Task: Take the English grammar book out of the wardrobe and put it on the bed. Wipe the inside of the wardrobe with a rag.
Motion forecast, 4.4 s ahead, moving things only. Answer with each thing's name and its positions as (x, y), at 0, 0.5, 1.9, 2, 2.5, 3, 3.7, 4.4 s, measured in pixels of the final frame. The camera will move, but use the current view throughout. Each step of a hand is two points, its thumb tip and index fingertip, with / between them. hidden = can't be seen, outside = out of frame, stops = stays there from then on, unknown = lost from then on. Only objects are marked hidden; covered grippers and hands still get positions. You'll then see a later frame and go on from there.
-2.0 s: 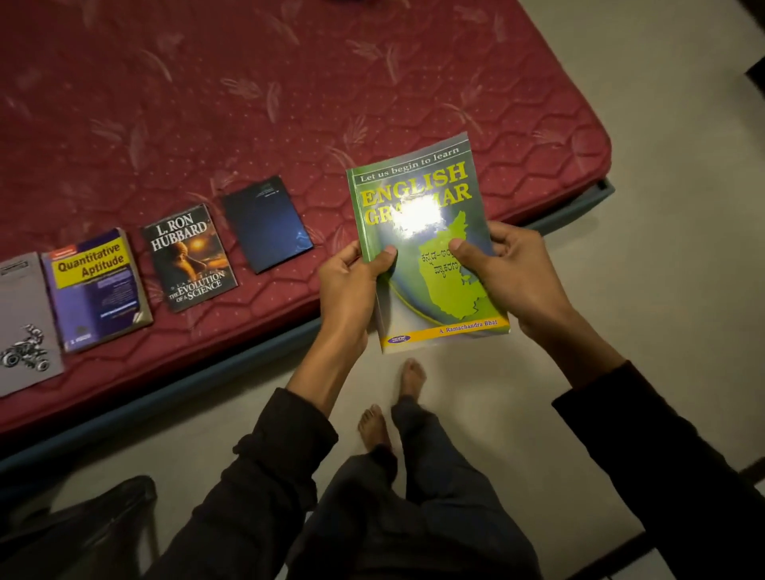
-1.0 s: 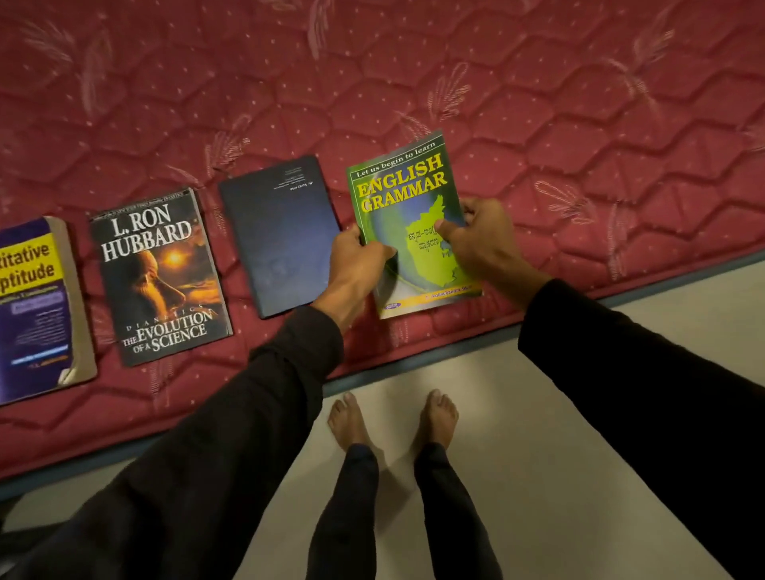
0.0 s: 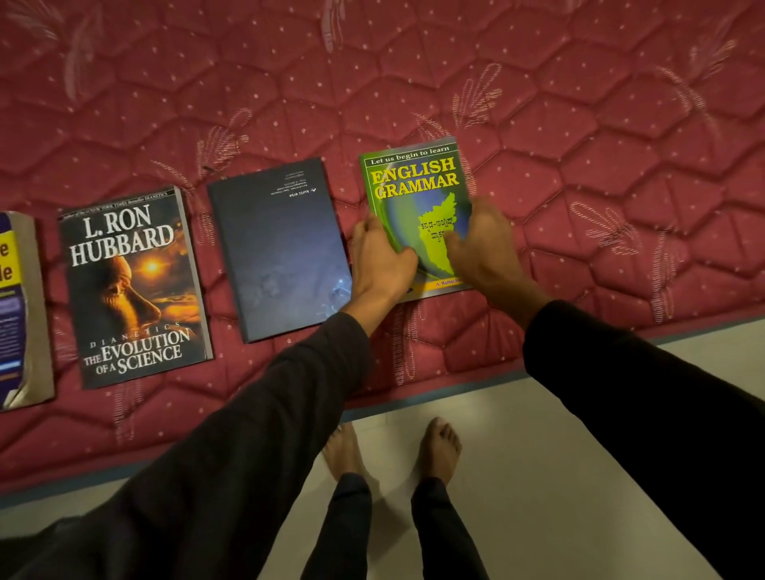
left hand: (404, 252)/(389, 223) (336, 312)/(300, 271) unknown
right hand: (449, 232)/(468, 210) (395, 276)/(415, 241) unknown

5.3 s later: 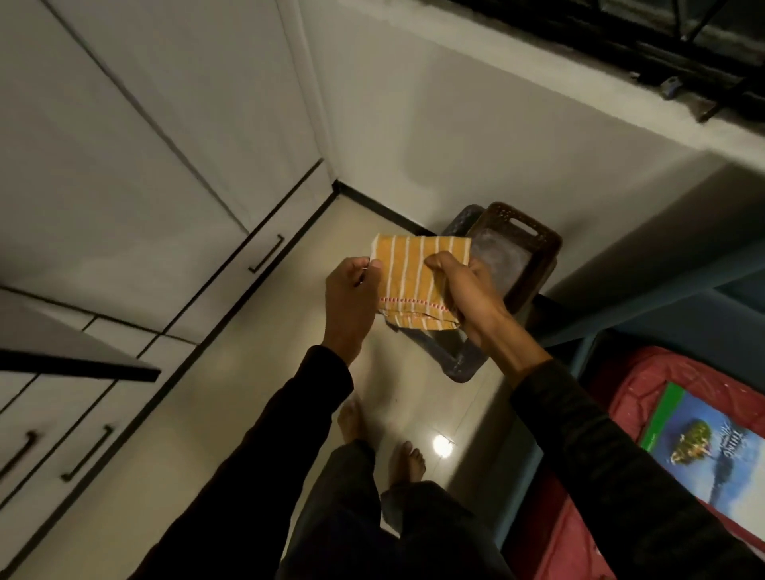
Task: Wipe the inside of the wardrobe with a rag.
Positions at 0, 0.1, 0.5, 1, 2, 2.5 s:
yellow rag with white stripes: (420, 281) (392, 291) (215, 408) outside outside hidden
left hand: (375, 266)/(379, 285) (347, 283)/(353, 288) (142, 396)/(151, 383) outside unknown
right hand: (432, 256)/(426, 257) (399, 265)/(399, 265) (197, 389)/(190, 389) outside unknown

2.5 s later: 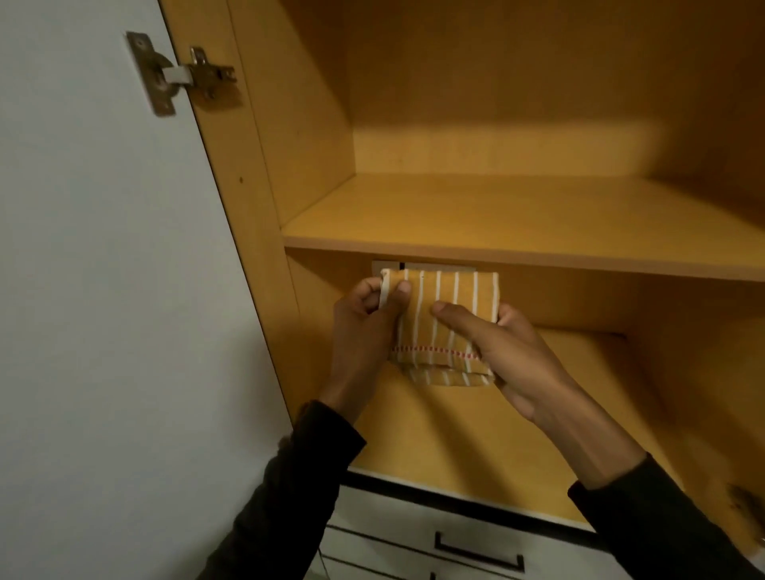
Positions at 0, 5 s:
yellow rag with white stripes: (441, 325) (381, 167)
left hand: (403, 283)/(406, 286) (361, 194)/(348, 180)
right hand: (437, 306)/(433, 307) (364, 165)/(369, 172)

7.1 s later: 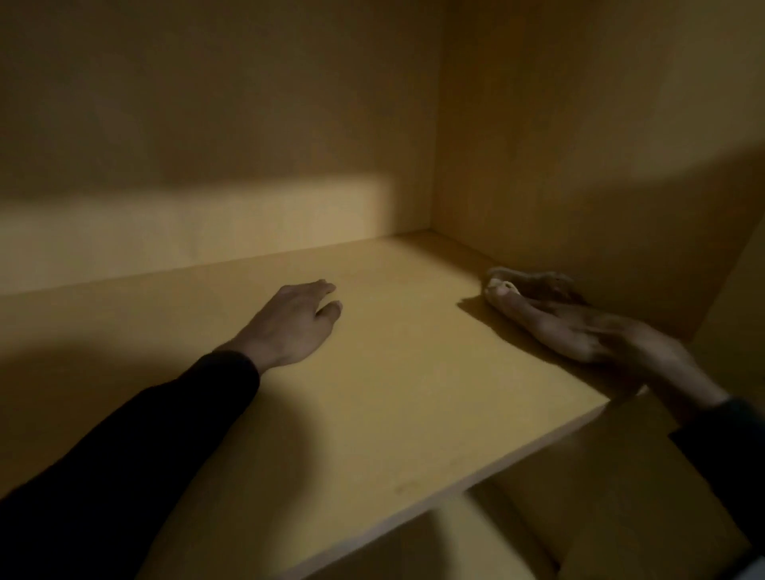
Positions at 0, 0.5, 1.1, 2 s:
yellow rag with white stripes: hidden (519, 338) (392, 436) outside
left hand: (342, 300)/(337, 280) (323, 334)/(321, 296) (268, 449)/(269, 406) outside

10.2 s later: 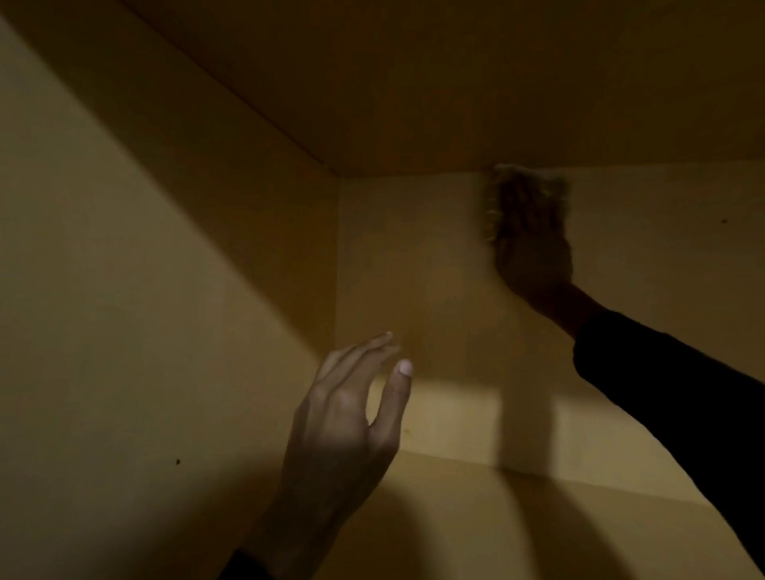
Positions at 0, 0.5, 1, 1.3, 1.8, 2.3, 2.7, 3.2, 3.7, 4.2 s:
yellow rag with white stripes: (524, 206) (367, 277) (420, 291) (454, 320) (602, 256) (579, 295) (545, 418) (667, 385) (736, 384) outside
left hand: (405, 362)/(406, 345) (425, 394)/(425, 373) (409, 400)/(411, 387) (426, 404)/(429, 392) (422, 406)/(427, 394) (444, 425)/(446, 414) (544, 413)/(529, 395) (724, 409)/(690, 395) outside outside
right hand: (502, 225)/(509, 193) (364, 300)/(351, 271) (405, 310)/(393, 283) (441, 340)/(429, 304) (570, 268)/(584, 227) (554, 311)/(555, 271) (551, 442)/(519, 411) (653, 424)/(622, 382) (711, 417)/(703, 366) (761, 363)/outside

